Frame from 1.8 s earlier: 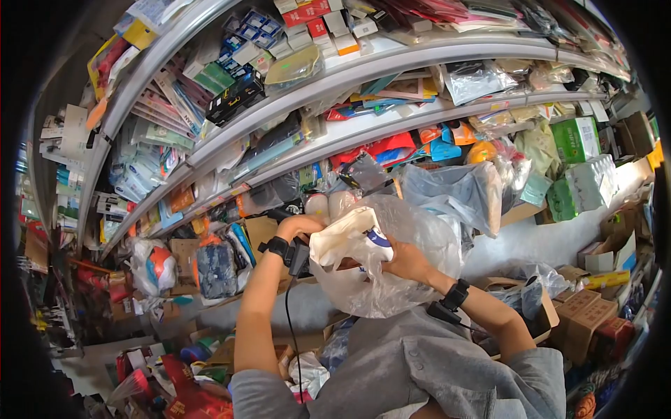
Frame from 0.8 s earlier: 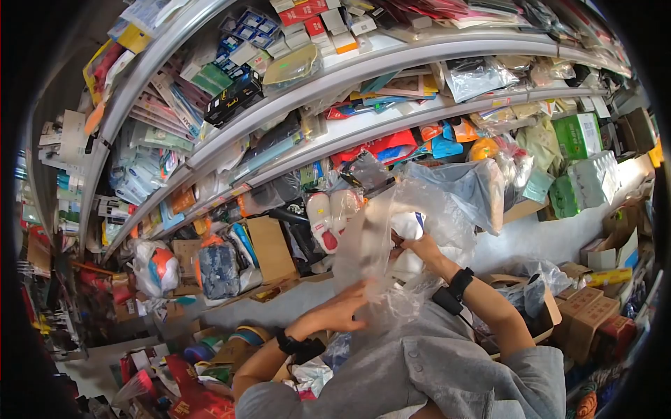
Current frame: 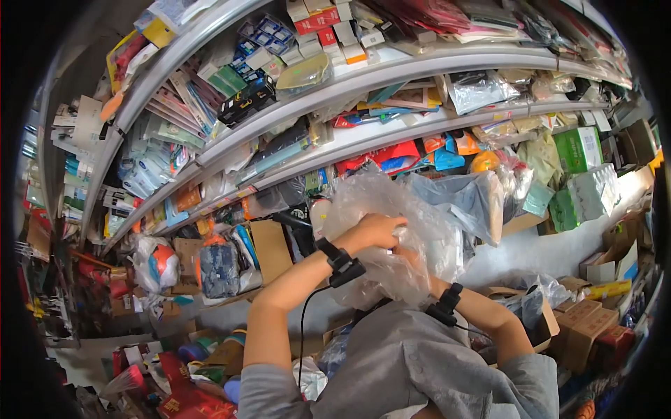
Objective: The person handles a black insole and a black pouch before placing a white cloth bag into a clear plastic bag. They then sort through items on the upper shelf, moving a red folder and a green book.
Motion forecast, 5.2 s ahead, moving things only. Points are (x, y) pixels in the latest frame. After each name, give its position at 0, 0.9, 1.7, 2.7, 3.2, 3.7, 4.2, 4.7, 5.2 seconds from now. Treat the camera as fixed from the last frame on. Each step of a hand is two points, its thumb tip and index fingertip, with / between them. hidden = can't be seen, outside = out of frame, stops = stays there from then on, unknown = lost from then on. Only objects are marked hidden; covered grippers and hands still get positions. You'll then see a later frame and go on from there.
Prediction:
clear plastic bag: (390, 239) (368, 238) (391, 227) (369, 227) (345, 230) (347, 222) (343, 224) (344, 222) (383, 184)
stack of red folders: (435, 16) (435, 16) (435, 16) (435, 16) (408, 2) (412, 0) (406, 7) (402, 10) (413, 9)
left hand: (393, 242)/(401, 226) (358, 199)/(365, 183) (392, 206)/(406, 185) (360, 234)/(366, 228) (332, 250)/(333, 241) (337, 236)/(333, 227) (335, 241)/(337, 232) (336, 237)/(337, 230) (386, 202)/(384, 195)
right hand: (388, 260)/(384, 248) (385, 263)/(375, 240) (383, 205)/(382, 186) (443, 41)/(463, 25) (427, 7)/(443, 5) (448, 36)/(444, 6) (440, 17)/outside (435, 17)/outside (381, 215)/(377, 181)

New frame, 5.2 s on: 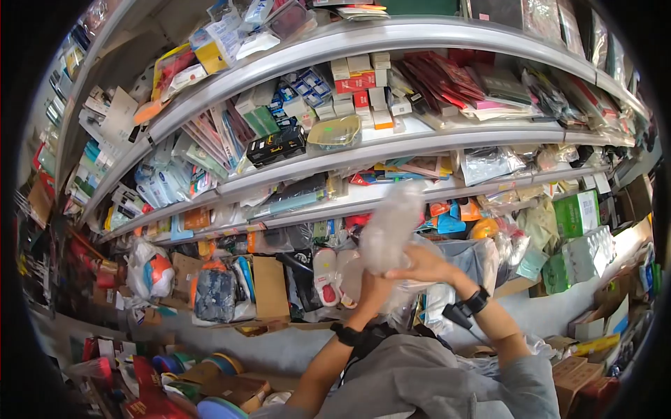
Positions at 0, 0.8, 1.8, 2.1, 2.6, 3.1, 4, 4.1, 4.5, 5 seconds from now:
clear plastic bag: (392, 249) (417, 269) (409, 307) (406, 311) (404, 317) (384, 318) (388, 293) (390, 291) (378, 299) (383, 297)
left hand: (392, 265)/(391, 259) (378, 262)/(397, 263) (397, 294)/(410, 281) (396, 295)/(403, 281) (385, 303)/(386, 290) (377, 307)/(373, 298) (377, 304)/(372, 299) (378, 302)/(374, 298) (374, 321)/(380, 305) (377, 304)/(374, 300)
right hand: (388, 277)/(387, 246) (391, 276)/(388, 275) (401, 283)/(403, 281) (404, 295)/(402, 285) (399, 306)/(395, 292) (382, 318)/(382, 300) (376, 307)/(374, 290) (377, 304)/(372, 289) (386, 302)/(378, 286) (382, 307)/(377, 289)

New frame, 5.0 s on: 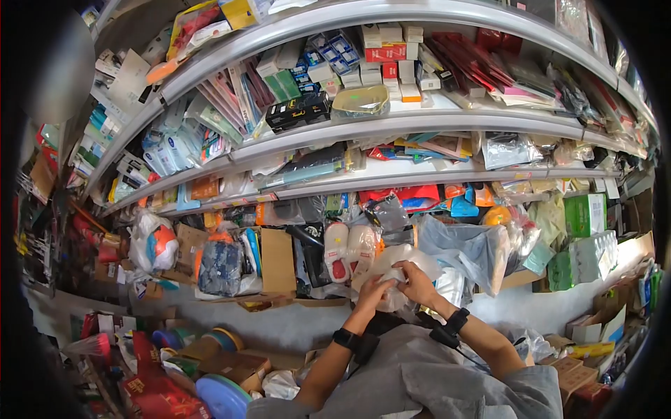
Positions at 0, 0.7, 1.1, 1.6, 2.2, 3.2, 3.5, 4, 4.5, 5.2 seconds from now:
clear plastic bag: (401, 274) (389, 270) (392, 275) (409, 267) (425, 282) (449, 283) (451, 289) (453, 286) (424, 239) (399, 225)
black pouch in clear wrap: (388, 213) (388, 213) (388, 213) (388, 213) (388, 213) (388, 213) (388, 213) (376, 218) (348, 231) (365, 237)
left hand: (394, 281)/(390, 277) (384, 292)/(386, 295) (387, 278)/(378, 253) (380, 275)/(379, 273) (398, 280)/(397, 283) (404, 243)/(406, 230) (408, 217)/(414, 207) (388, 226)/(389, 225) (354, 226)/(358, 215) (378, 229)/(374, 220)
right hand: (399, 285)/(395, 266) (401, 296)/(393, 262) (410, 284)/(406, 269) (426, 262)/(435, 243) (443, 291)/(442, 286) (463, 295)/(464, 291) (465, 304)/(465, 300) (468, 303)/(469, 299) (443, 253)/(443, 248) (415, 247)/(425, 242)

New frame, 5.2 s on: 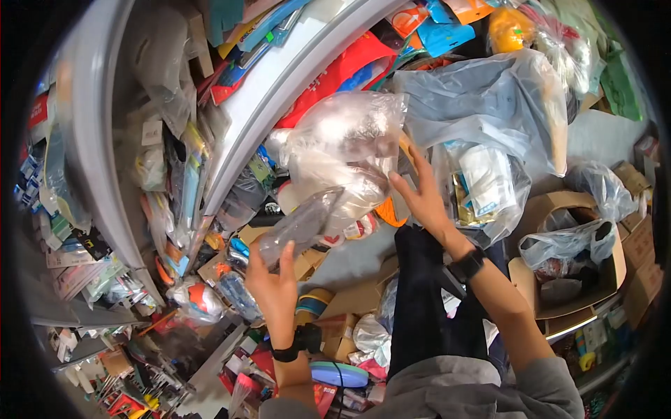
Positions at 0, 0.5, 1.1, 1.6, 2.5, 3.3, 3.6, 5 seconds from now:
clear plastic bag: (344, 155) (363, 142) (343, 143) (334, 145) stops
black pouch in clear wrap: (301, 225) (420, 219) (435, 250) (546, 157) (638, 174) (626, 246) (571, 273) (448, 360)
left hand: (287, 248)/(271, 237) (380, 195)/(343, 169) (354, 194)/(334, 171) (505, 170)/(484, 147) (653, 187)/(635, 167) (623, 271)/(620, 233) (497, 332)/(522, 264) (380, 391)/(395, 339)
right hand: (393, 179)/(408, 151) (442, 233)/(440, 232) (461, 259)/(458, 250) (569, 178)/(561, 168) (654, 220)/(650, 193) (625, 320)/(640, 275) (601, 368)/(612, 284) (504, 402)/(522, 366)

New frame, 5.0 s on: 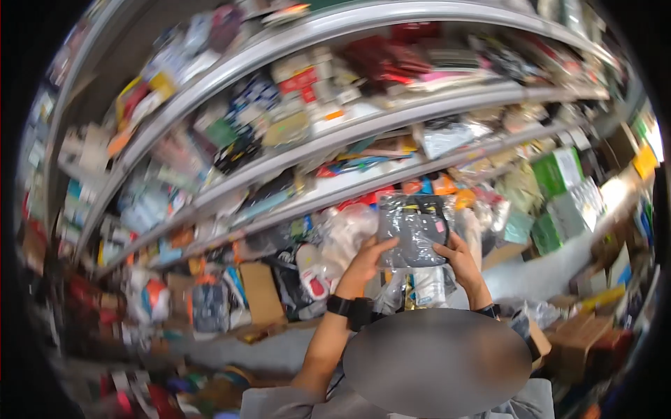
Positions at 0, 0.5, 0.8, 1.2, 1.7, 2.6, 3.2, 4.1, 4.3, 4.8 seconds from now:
black pouch in clear wrap: (413, 230) (304, 268) (273, 269) (249, 280) (249, 293) (264, 260) (288, 267) (339, 240) (364, 231) (400, 230)
left hand: (395, 240)/(399, 228) (293, 286)/(292, 275) (260, 294)/(265, 286) (258, 291)/(264, 290) (252, 304)/(254, 302) (273, 299)/(277, 293) (273, 291)/(279, 286) (335, 251)/(336, 246) (361, 252)/(357, 235) (390, 226)/(390, 226)
right hand: (434, 247)/(432, 229) (331, 263)/(334, 249) (296, 265)/(295, 257) (265, 280)/(265, 276) (261, 288)/(267, 284) (275, 262)/(275, 261) (301, 280)/(300, 276) (386, 268)/(387, 266) (402, 263)/(403, 260) (416, 245)/(417, 243)

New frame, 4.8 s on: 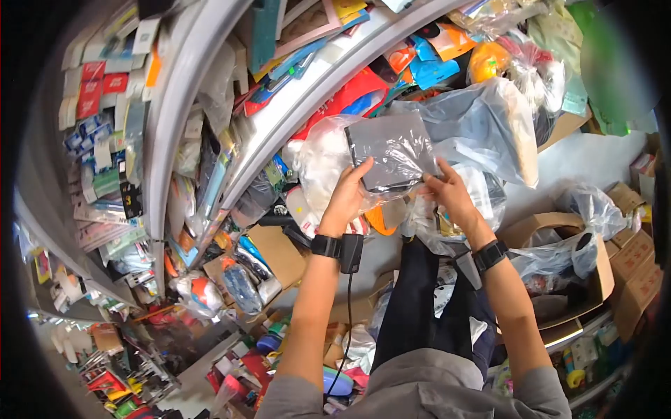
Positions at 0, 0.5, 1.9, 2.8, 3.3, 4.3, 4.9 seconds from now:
clear plastic bag: (325, 159) (348, 161) (352, 163) (350, 155) (354, 163) stops
black pouch in clear wrap: (392, 153) (428, 120) (411, 78) hidden hidden hidden hidden
pale blue plastic bag of insoles: (480, 128) (480, 128) (480, 128) (480, 128) (484, 125) (465, 132) (470, 120)
left hand: (368, 159)/(372, 151) (357, 117)/(350, 106) (337, 122)/(332, 107) (373, 145)/(372, 130) (484, 212)/(487, 197) (463, 206)/(459, 196) (470, 219)/(465, 209)
right hand: (425, 174)/(431, 159) (452, 142)/(452, 132) (435, 96)/(432, 83) (447, 192)/(444, 193) (531, 161)/(550, 147) (501, 186)/(515, 158) (512, 155)/(530, 126)

